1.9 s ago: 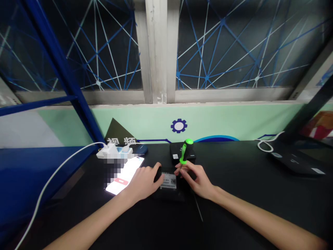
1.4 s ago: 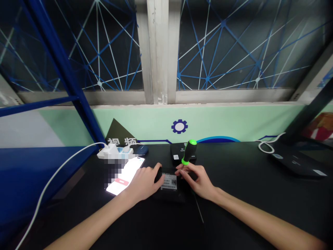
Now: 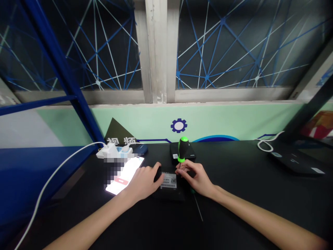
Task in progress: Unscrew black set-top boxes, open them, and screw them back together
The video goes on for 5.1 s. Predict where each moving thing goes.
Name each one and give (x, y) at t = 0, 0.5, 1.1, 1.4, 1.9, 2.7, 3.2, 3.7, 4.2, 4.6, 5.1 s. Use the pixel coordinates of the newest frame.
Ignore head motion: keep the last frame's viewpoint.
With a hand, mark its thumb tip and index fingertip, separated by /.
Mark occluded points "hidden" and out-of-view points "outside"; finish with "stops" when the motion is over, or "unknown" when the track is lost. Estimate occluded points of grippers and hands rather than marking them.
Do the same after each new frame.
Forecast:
lime-green and black screwdriver: (181, 160) (182, 161) (182, 160) (183, 160) (182, 161) (181, 159) (182, 158) (203, 141) (208, 144) (207, 162) (212, 174)
right hand: (179, 171)/(178, 170) (179, 171)/(178, 170) (180, 171)/(176, 169) (179, 171)/(177, 172) (178, 171)/(178, 171) (179, 171)/(177, 170) (178, 169)/(179, 170) (200, 153)/(201, 156) (210, 143)/(198, 146) (206, 143)/(201, 154) (197, 158)/(196, 152)

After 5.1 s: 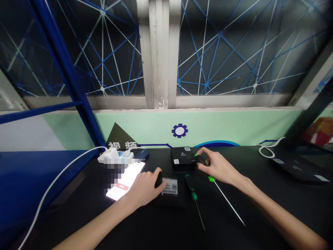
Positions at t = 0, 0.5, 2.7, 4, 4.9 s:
lime-green and black screwdriver: (213, 181) (213, 197) stops
dark green and black screwdriver: (195, 197) (195, 197) (195, 197) (195, 197) (187, 192)
black set-top box: (170, 190) (169, 190) (169, 181) (164, 186) (162, 190)
left hand: (166, 180)/(161, 172) (166, 179)/(160, 172) (157, 163)/(168, 174) (166, 183)/(166, 167) (164, 178)/(155, 166)
right hand: (198, 163)/(197, 157) (199, 178)/(200, 172) (186, 184)/(178, 176) (182, 195)/(174, 190) (185, 187)/(180, 187)

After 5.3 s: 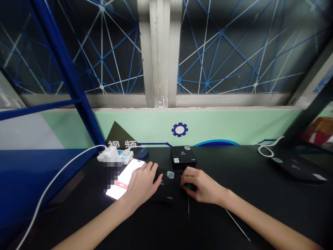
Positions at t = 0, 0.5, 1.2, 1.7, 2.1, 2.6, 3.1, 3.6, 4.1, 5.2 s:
dark green and black screwdriver: (188, 191) (196, 193) stops
black set-top box: (163, 185) (163, 179) (162, 160) stops
black set-top box: (183, 155) (183, 155) (183, 155) (183, 155) (183, 155) (184, 154) (183, 154) (172, 162) (172, 186) (174, 189)
left hand: (161, 173)/(157, 169) (174, 192)/(170, 170) (170, 167)/(168, 155) (171, 163)/(169, 152) (171, 163)/(169, 153) (182, 160)/(179, 147) (186, 166)/(184, 148) (175, 176)/(173, 154) (173, 210)/(175, 176) (175, 204)/(171, 171)
right hand: (187, 187)/(183, 190) (188, 190)/(183, 192) (186, 191)/(183, 192) (186, 191)/(184, 192) (188, 191)/(184, 193) (188, 192)/(186, 194) (189, 193)/(186, 194) (189, 190)/(194, 196) (193, 170)/(200, 179) (185, 178)/(182, 166)

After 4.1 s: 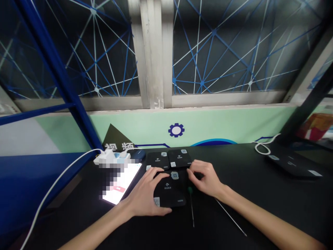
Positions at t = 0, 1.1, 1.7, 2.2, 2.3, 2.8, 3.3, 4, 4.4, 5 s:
dark green and black screwdriver: (190, 191) (190, 191) (190, 191) (190, 191) (190, 191) (190, 191) (190, 190) (194, 194) (196, 191) (203, 179)
black set-top box: (168, 188) (170, 190) (170, 187) (171, 187) (169, 188) (171, 192) (170, 194) stops
left hand: (169, 213)/(171, 177) (170, 206)/(166, 173) (159, 180)/(162, 171) (165, 191)/(170, 182) (166, 198)/(170, 182) (162, 219)/(168, 179) (161, 222)/(171, 182) (163, 227)/(168, 179) (165, 200)/(166, 184) (166, 213)/(168, 175)
right hand: (188, 171)/(196, 180) (180, 179)/(177, 167) (182, 183)/(179, 172) (184, 189)/(180, 183) (185, 193)/(181, 186) (186, 178)/(185, 182) (198, 195)/(190, 189) (197, 202)/(190, 194) (197, 195)/(195, 193) (206, 187)/(206, 187)

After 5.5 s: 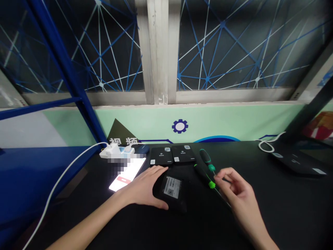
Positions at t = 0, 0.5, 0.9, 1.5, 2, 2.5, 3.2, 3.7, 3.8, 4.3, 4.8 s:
dark green and black screwdriver: (212, 169) (216, 168) (224, 169) (226, 180) (209, 165) (195, 153) (192, 157) (184, 152) stops
left hand: (167, 211)/(169, 167) (167, 216)/(169, 172) (170, 206)/(170, 161) (171, 205)/(170, 159) (173, 208)/(171, 164) (174, 206)/(171, 167) (174, 204)/(171, 168) (174, 203)/(171, 167) (173, 203)/(171, 167) (172, 209)/(171, 167) (171, 210)/(172, 167)
right hand: (215, 177)/(218, 179) (216, 178)/(218, 165) (216, 177)/(216, 165) (214, 178)/(214, 171) (197, 163)/(198, 166) (187, 146)/(189, 160) (182, 150)/(189, 161) (174, 150)/(183, 159) (174, 149)/(183, 158) (176, 142)/(180, 149) (181, 132)/(188, 143)

